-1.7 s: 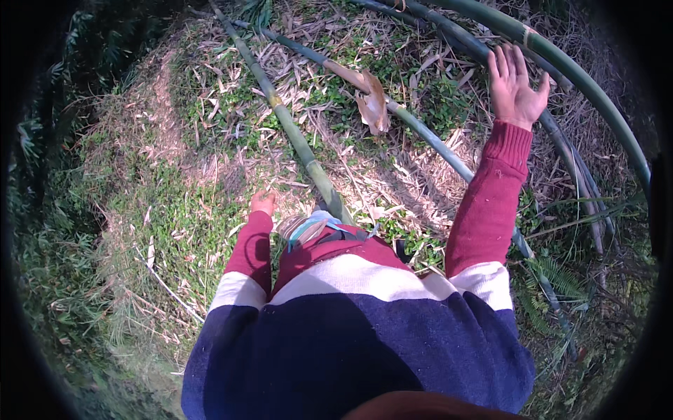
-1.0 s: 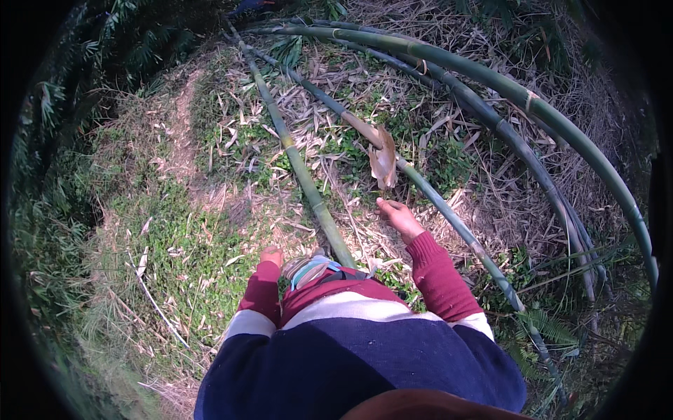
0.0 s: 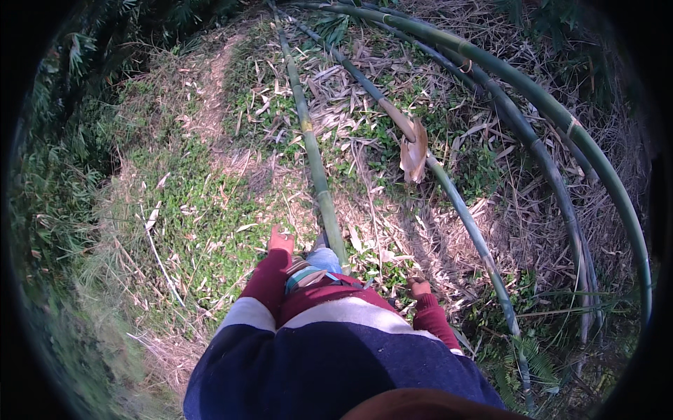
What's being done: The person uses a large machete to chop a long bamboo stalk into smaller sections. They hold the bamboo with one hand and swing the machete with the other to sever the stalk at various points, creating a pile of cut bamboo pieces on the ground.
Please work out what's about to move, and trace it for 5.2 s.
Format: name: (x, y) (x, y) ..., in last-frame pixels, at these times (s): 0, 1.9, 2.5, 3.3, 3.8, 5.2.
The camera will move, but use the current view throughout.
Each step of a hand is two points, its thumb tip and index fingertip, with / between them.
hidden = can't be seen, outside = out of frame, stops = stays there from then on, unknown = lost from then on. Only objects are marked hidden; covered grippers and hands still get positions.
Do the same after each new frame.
machete with perforated blade and wooden handle: hidden (266, 45) (266, 45) (266, 45) (269, 52) (196, 132)
left hand: (300, 232)/(288, 222) (223, 120)/(217, 119) (205, 82)/(200, 85) (204, 79)/(203, 84) (216, 56)/(216, 59) (277, 65)/(284, 65)
right hand: (415, 280)/(414, 280) (297, 92)/(300, 93) (294, 81)/(297, 85) (264, 42)/(267, 43) (273, 56)/(275, 58) (202, 125)/(200, 127)

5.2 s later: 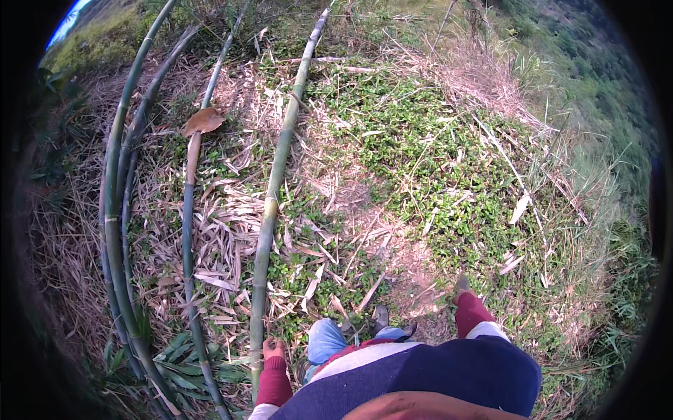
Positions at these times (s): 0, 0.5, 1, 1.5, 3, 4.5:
machete with perforated blade and wooden handle: (463, 283) (430, 278) (448, 151) (426, 121) (302, 25) (320, 44)
left hand: (280, 341)/(271, 337) (302, 269)/(295, 270) (325, 127)/(323, 128) (317, 92)/(313, 95) (324, 20)/(320, 24) (337, 57)/(338, 62)
right hand: (449, 294)/(456, 295) (438, 280)/(444, 290) (442, 151)/(454, 156) (420, 119)/(430, 127) (322, 19)/(317, 22) (328, 46)/(330, 45)

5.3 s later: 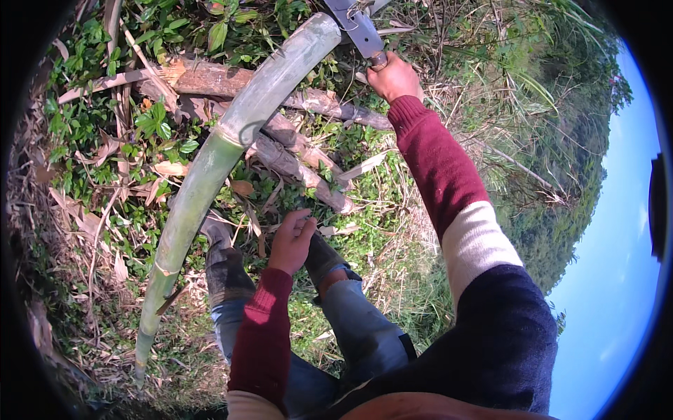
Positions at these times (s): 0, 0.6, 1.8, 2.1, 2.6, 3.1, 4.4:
machete with perforated blade and wooden handle: (364, 35) (271, 108) (273, 135) (466, 66) (381, 233) (379, 229) (159, 312)
long green bamboo pole with a yellow patch: (198, 191) (198, 191) (198, 191) (198, 191) (206, 182) (196, 193) (154, 314)
left hand: (311, 222)/(306, 213) (315, 220)/(311, 213) (316, 227)/(313, 220) (321, 224)/(318, 216) (212, 209)/(171, 195) (203, 231)/(174, 210) (246, 351)/(249, 347)
right hand: (367, 72)/(381, 65) (324, 112)/(326, 92) (320, 140)/(320, 124) (454, 57)/(452, 62) (381, 256)/(389, 256) (377, 260)/(381, 261) (202, 319)/(179, 291)

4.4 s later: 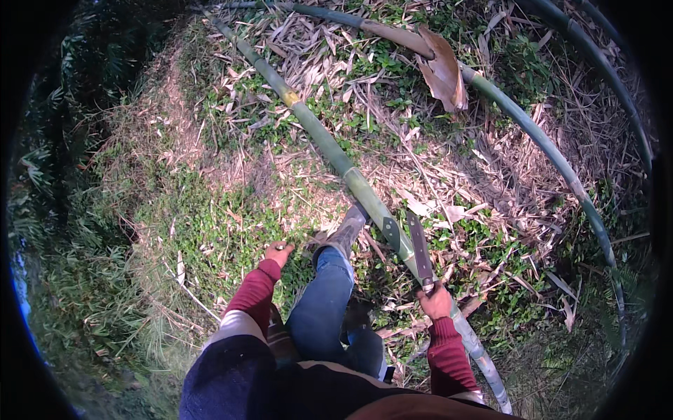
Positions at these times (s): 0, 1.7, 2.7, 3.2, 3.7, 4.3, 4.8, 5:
machete with perforated blade and wooden handle: (422, 259) (417, 142) (417, 142) (417, 142) (406, 134) (410, 155) (406, 149) (405, 147)
long green bamboo pole with a yellow patch: (360, 189) (399, 220) (407, 243) (411, 246) (277, 114) stops
left hand: (289, 246)/(284, 246) (512, 397)/(521, 385) (359, 253)/(353, 226) (354, 262)/(356, 242) (377, 256)/(374, 238) (299, 217)/(290, 211) (234, 243)/(229, 244) (242, 249)/(236, 254)
right hand: (420, 293)/(432, 286) outside (414, 255)/(421, 239) (415, 259)/(427, 246) (431, 170)/(432, 159) (425, 197)/(444, 198) (439, 228)/(442, 224) (418, 173)/(423, 174)

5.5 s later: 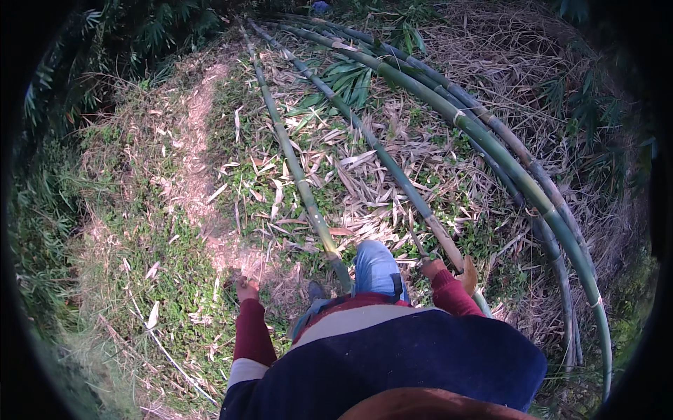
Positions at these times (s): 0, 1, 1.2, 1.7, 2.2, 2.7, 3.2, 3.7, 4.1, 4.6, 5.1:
machete with perforated blade and wooden handle: (421, 248) (364, 60) (360, 51) (348, 44) (319, 10) (318, 0) (323, 33) (312, 56) (322, 41) (332, 35) (334, 35)
dry tan bamboo sheath: (345, 47) (345, 47) (345, 47) (345, 47) (319, 30) (327, 29) (354, 79) (351, 52) (341, 39) stops
left hand: (250, 278)/(244, 275) (233, 142)/(224, 145) (224, 139)/(213, 140) (274, 12)/(271, 9) (267, 32)/(265, 29) (269, 31)/(267, 30) (333, 52)/(349, 45) (337, 40)/(337, 40) (305, 24)/(306, 21) (254, 40)/(255, 42) (237, 38)/(237, 39)
right hand: (422, 265)/(426, 265) (368, 81)/(369, 75) (363, 71)/(364, 65) (348, 58)/(353, 58) (316, 22)/(322, 20) (304, 14)/(316, 14) (301, 42)/(306, 44) (291, 60)/(296, 64) (307, 49)/(310, 54) (324, 44)/(324, 48) (330, 44)/(333, 51)

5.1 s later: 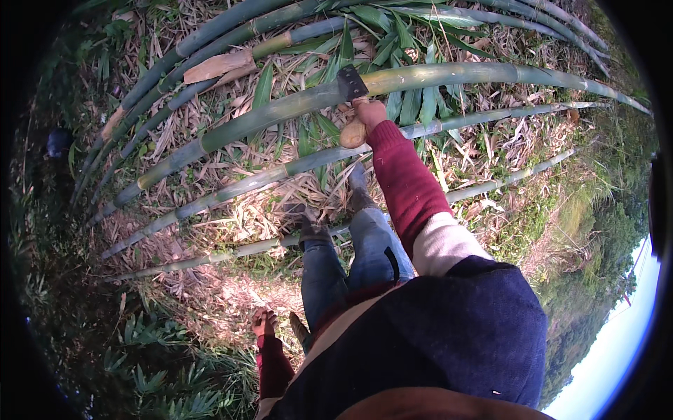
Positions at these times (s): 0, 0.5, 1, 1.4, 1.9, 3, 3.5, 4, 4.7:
machete with perforated blade and wooden handle: (354, 88) (375, 81) (376, 93) (395, 94) (401, 95) (390, 101) (401, 96) (379, 89) (405, 99)
left hand: (265, 312)/(262, 309) (267, 311)/(260, 306) (308, 256)/(292, 247) (307, 262)/(294, 254) (289, 263)/(275, 254) (290, 267)/(292, 268) (310, 244)/(296, 233) (318, 185)/(296, 169) (261, 101)/(249, 104)
right hand: (352, 101)/(367, 100) (370, 98)/(386, 100) (373, 124)/(385, 117) (386, 119)/(397, 115) (386, 110)/(399, 109) (382, 121)/(392, 117) (391, 112)/(402, 112) (372, 114)/(384, 110) (389, 108)/(395, 110)

